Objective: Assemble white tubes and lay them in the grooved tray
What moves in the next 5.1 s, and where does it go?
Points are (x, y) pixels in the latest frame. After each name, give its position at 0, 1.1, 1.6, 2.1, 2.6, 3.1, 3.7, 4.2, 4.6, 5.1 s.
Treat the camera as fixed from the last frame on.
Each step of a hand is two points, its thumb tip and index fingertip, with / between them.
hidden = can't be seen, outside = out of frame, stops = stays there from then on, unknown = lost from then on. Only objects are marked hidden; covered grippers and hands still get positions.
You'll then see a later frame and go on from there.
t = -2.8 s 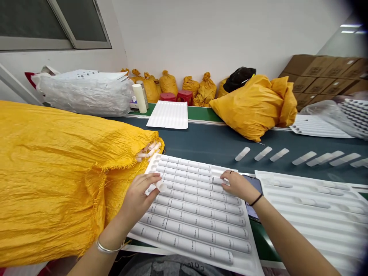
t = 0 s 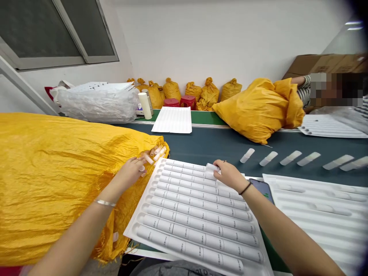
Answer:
white tube body: (141, 167) (197, 192) (192, 186) (244, 152) (251, 153) stops
white printed tube cap: (213, 168) (207, 193) (204, 190) (239, 159) (245, 159) stops
white tube body: hidden hidden hidden (149, 169) (182, 179) (179, 189) (223, 153) (240, 152) stops
white printed tube cap: hidden hidden hidden hidden (208, 177) (194, 187) (228, 152) (235, 159) stops
white tube body: hidden hidden hidden hidden hidden hidden (149, 159) (161, 167) (164, 174) (176, 184)
white printed tube cap: hidden hidden hidden hidden hidden hidden hidden hidden (201, 166) (199, 180)
left hand: (148, 169)/(149, 164) (188, 209)/(195, 195) (175, 201)/(179, 182) (148, 172)/(150, 168) (177, 182)/(171, 175) (189, 197)/(193, 189) (157, 170)/(159, 165) (160, 170)/(162, 166) (166, 176)/(159, 167) (178, 185)/(172, 182)
right hand: (215, 171)/(212, 168) (205, 204)/(197, 195) (209, 191)/(209, 186) (232, 163)/(236, 165) (213, 178)/(207, 174) (205, 193)/(196, 184) (220, 160)/(221, 157) (210, 166)/(210, 167) (203, 169)/(202, 166) (205, 183)/(196, 175)

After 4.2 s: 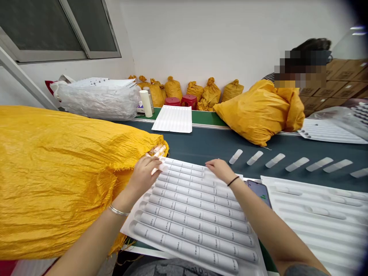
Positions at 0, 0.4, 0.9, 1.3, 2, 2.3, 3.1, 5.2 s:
white tube body: (160, 166) (163, 173) (174, 183) (175, 186) (176, 192) (178, 194) (262, 155) (262, 155)
white printed tube cap: hidden (200, 166) (198, 180) (197, 181) (196, 187) (198, 193) (258, 162) (258, 162)
white tube body: hidden hidden hidden hidden hidden hidden (162, 155) (247, 146)
white printed tube cap: hidden hidden hidden hidden hidden hidden (201, 168) (243, 154)
left hand: (159, 170)/(161, 165) (165, 175)/(158, 167) (177, 185)/(171, 182) (177, 192)/(177, 184) (178, 197)/(179, 187) (184, 200)/(183, 194) (162, 160)/(162, 155) unknown
right hand: (209, 166)/(209, 168) (202, 169)/(201, 166) (204, 184)/(195, 175) (201, 181)/(194, 177) (199, 194)/(192, 176) (197, 200)/(190, 188) (205, 170)/(205, 170) (228, 159)/(230, 156)

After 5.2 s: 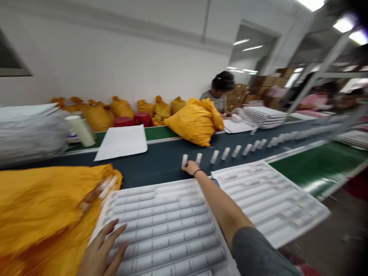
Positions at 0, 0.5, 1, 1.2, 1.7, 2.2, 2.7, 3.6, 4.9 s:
white tube body: (185, 158) (175, 167) stops
white printed tube cap: (184, 166) (174, 174) stops
white tube body: hidden (105, 187) (74, 218) (114, 234) (128, 234) (134, 241) (145, 253) (189, 159) (188, 164)
white printed tube cap: hidden hidden (179, 195) (154, 213) (153, 219) (154, 231) (163, 247) (187, 166) (186, 171)
white tube body: hidden hidden hidden hidden hidden hidden hidden (72, 218) (136, 248)
right hand: (183, 169)/(184, 166) (176, 202)/(176, 205) (179, 199)/(178, 196) (161, 212)/(154, 206) (156, 220)/(148, 211) (156, 223)/(157, 231) (161, 229)/(161, 252) (184, 168)/(187, 166) (164, 244)/(153, 233)

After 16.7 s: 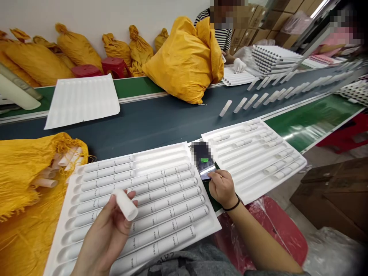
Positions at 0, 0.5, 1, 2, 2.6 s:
white tube body: (126, 204) (127, 203) (113, 213) (120, 231) (116, 228)
white printed tube cap: hidden (183, 168) (149, 197) (141, 216) (141, 211)
left hand: (119, 200)/(124, 192) (120, 203)/(124, 192) (111, 217)/(105, 212) (119, 242)/(128, 233) (122, 237)/(126, 214)
right hand: (213, 178)/(207, 175) (189, 168)/(188, 168) (157, 198)/(147, 189) (141, 206)/(153, 213) (142, 216)/(137, 208)

